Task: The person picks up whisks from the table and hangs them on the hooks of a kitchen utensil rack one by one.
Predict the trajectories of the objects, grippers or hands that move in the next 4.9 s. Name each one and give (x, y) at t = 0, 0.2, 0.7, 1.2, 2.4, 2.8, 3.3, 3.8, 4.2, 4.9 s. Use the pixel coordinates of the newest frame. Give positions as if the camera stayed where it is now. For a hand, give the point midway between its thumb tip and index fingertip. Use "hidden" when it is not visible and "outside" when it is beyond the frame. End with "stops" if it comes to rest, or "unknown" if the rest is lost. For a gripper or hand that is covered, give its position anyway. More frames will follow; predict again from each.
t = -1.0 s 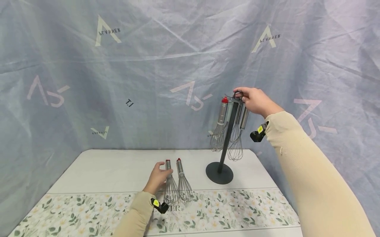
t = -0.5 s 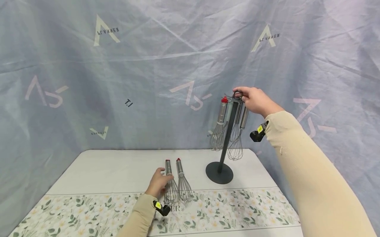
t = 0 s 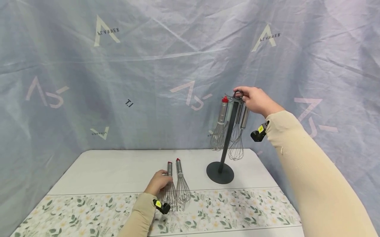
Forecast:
steel whisk with red cap: (170, 183) (170, 183) (168, 180) (167, 177) (165, 158) (166, 155) (173, 146) (185, 138) (192, 135) (201, 130)
left hand: (169, 176) (169, 176) (169, 173) (167, 168) (168, 151) (168, 147) (175, 137) (189, 131) (197, 127) (208, 123)

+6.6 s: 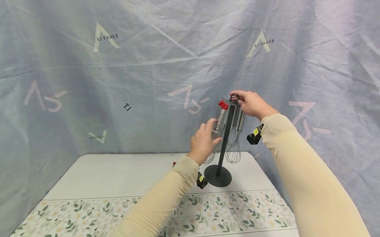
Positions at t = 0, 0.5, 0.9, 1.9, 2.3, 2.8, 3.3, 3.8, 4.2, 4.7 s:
steel whisk with red cap: (175, 167) (175, 167) (175, 167) (177, 185) (178, 184) (178, 185) (177, 180) (177, 165) (181, 153) (191, 141)
left hand: (219, 129) (215, 135) (195, 143) (176, 172) (177, 175) (179, 180) (178, 174) (178, 158) (183, 145) (193, 133)

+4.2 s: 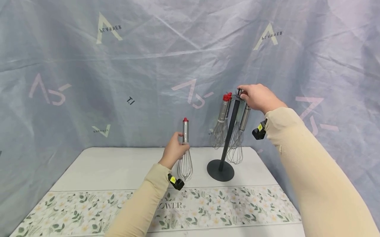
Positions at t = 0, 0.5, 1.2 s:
steel whisk with red cap: (185, 148) (196, 136) hidden
left hand: (187, 140) (197, 129) unknown

